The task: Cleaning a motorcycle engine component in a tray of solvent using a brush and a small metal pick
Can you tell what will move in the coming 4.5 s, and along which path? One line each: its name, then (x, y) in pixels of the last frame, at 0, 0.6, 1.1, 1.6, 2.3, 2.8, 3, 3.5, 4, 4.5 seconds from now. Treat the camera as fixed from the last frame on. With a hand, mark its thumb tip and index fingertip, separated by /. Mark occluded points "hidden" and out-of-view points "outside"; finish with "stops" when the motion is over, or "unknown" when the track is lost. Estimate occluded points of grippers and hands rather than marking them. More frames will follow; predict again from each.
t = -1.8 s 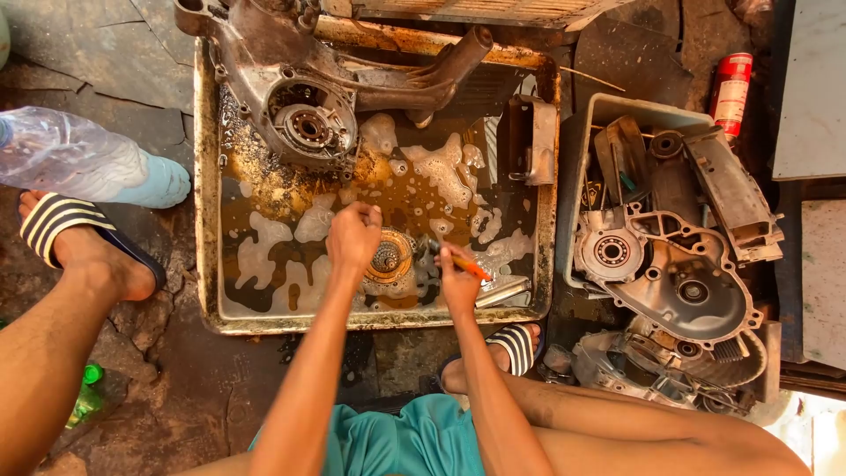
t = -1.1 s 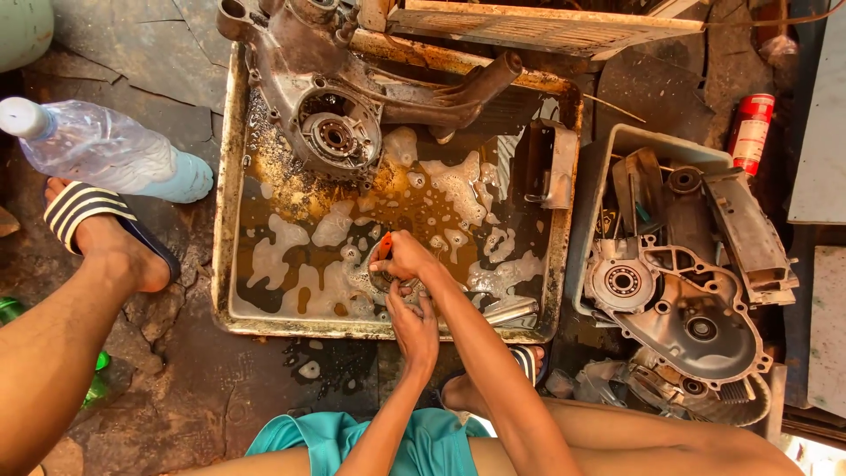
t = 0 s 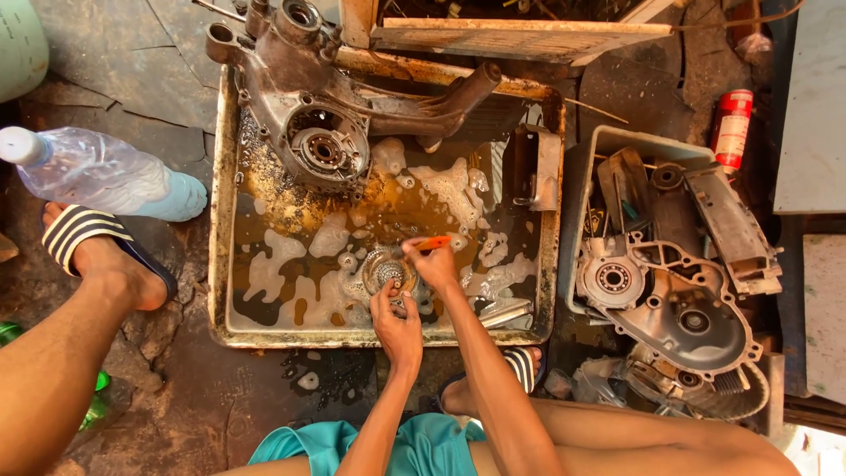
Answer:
orange-handled brush: (423, 246) (429, 238) (470, 278) (464, 271) (413, 243) (386, 238) (386, 240) (398, 237) (404, 235) (425, 239)
left hand: (404, 294)/(394, 281) (408, 298)/(394, 282) (402, 298)/(394, 283) (405, 302)/(394, 284) (410, 304)/(395, 283) stops
right hand: (401, 249)/(404, 247) (410, 234)/(410, 234) (474, 265)/(468, 269) (460, 258)/(455, 260) (392, 246)/(393, 243) (369, 247)/(372, 247) (368, 257)/(372, 255) (382, 247)/(384, 245) (385, 245)/(390, 247) (399, 242)/(406, 248)

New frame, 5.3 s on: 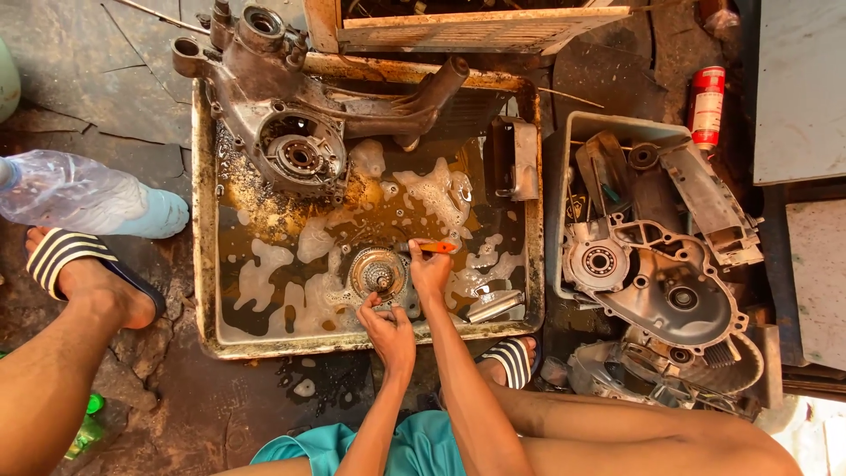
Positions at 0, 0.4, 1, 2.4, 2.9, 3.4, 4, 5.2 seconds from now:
orange-handled brush: (427, 247) (432, 256) (408, 296) (408, 320) (416, 251) (363, 258) (408, 233) (412, 304)
left hand: (394, 309)/(378, 296) (382, 303)/(369, 295) (302, 293)/(305, 286) (305, 290)/(308, 281) (306, 289)/(310, 281) (335, 293)/(336, 288) (345, 297)/(346, 291) (341, 297)/(341, 290)
right hand: (410, 244)/(411, 247) (412, 249)/(413, 258) (390, 292)/(392, 293) (404, 312)/(391, 303) (391, 249)/(392, 244) (349, 279)/(349, 273) (392, 240)/(391, 237) (394, 303)/(395, 302)

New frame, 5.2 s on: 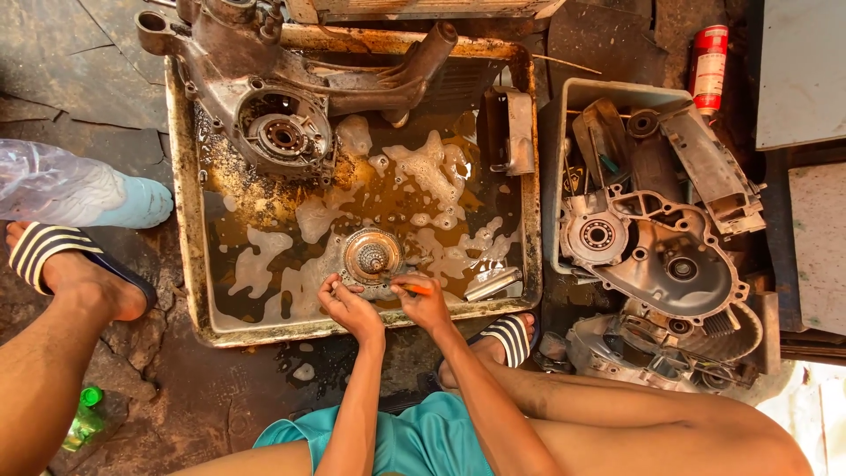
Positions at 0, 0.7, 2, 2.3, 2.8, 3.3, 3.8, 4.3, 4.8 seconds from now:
orange-handled brush: (408, 287) (363, 309) (377, 302) (414, 255) (415, 247) (446, 249) stops
left hand: (336, 282)/(336, 275) (302, 284)/(303, 276) (305, 284)/(307, 277) (310, 279)/(309, 273) (381, 261)/(373, 251) (385, 262)/(382, 257) (406, 261)/(370, 254) (405, 251)/(370, 258) (385, 243)/(358, 249)
right hand: (390, 286)/(391, 285) (362, 296)/(351, 285) (373, 301)/(365, 298) (396, 252)/(396, 251) (401, 244)/(398, 245) (434, 244)/(432, 242) stops

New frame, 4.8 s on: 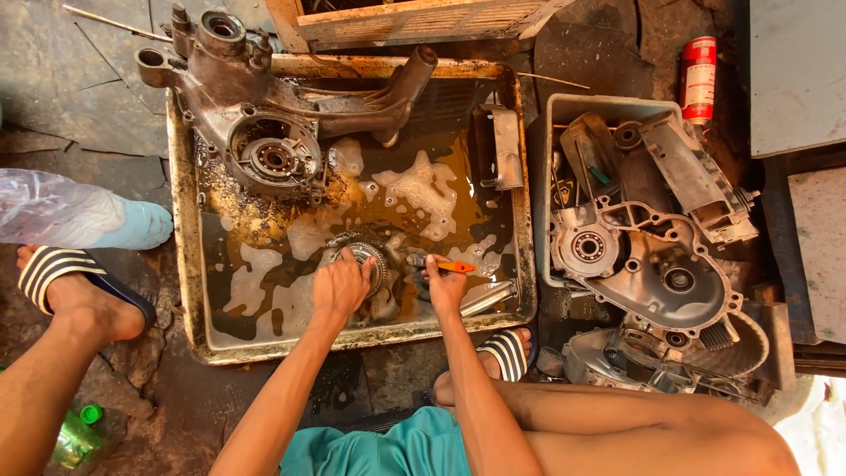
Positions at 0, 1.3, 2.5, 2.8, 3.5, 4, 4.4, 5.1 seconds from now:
orange-handled brush: (442, 264) (412, 266) (421, 264) (417, 270) (405, 285) (387, 282) (388, 277) (376, 266)
round metal gear with shaft: (357, 264) (317, 288) (306, 292) (306, 287) (337, 268) stops
left hand: (373, 259)/(348, 265) (317, 316)/(305, 285) (273, 297)/(273, 291) (299, 297)/(292, 287) (336, 281)/(333, 266) (339, 262)/(336, 257) (333, 267)/(335, 254) (334, 269)/(332, 260)
right hand: (429, 258)/(429, 258) (402, 256)/(400, 257) (411, 253)/(410, 254) (404, 255)/(407, 253) (396, 272)/(395, 272) (398, 276)/(388, 275) (391, 266)/(380, 264) (371, 253)/(366, 251)

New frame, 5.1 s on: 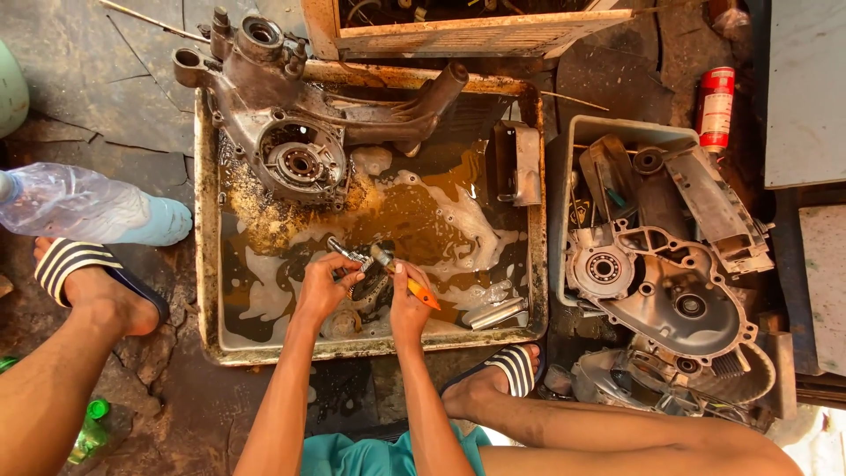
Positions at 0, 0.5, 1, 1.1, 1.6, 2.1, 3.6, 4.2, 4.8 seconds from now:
orange-handled brush: (406, 278) (407, 278) (411, 274) (415, 274) (413, 281) (398, 319) (403, 305) (407, 306) (414, 291)
left hand: (361, 278)/(360, 269) (364, 278)/(360, 270) (363, 278)/(360, 272) (363, 279)/(360, 272) (364, 274)/(363, 268) (342, 287)/(346, 283) (350, 278)/(356, 276) (357, 268)/(362, 265) (361, 269)/(361, 265)
right hand: (401, 265)/(396, 263) (396, 264)/(388, 266) (410, 260)/(400, 262) (414, 258)/(405, 259) (421, 272)/(409, 268) (390, 295)/(380, 290) (406, 294)/(396, 293) (406, 291)/(398, 290) (418, 282)/(408, 278)

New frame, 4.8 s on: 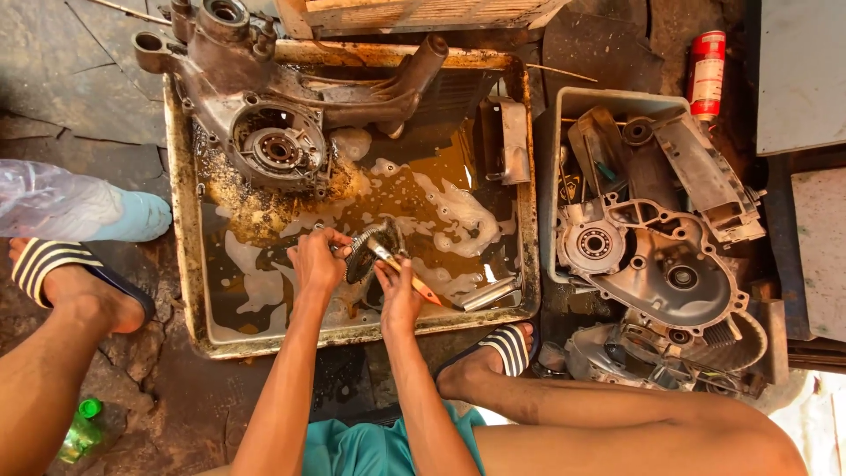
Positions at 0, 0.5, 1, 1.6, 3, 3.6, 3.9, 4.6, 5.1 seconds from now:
orange-handled brush: (403, 271) (399, 274) (394, 278) (393, 291) (395, 282) (396, 281) (395, 279) (391, 274) (400, 279)
right hand: (407, 261)/(396, 258) (400, 260)/(390, 258) (389, 265)/(380, 260) (387, 278)/(379, 278) (400, 272)/(374, 277) (400, 271)/(377, 275) (399, 271)/(375, 276) (398, 268)/(372, 269) (403, 268)/(379, 273)

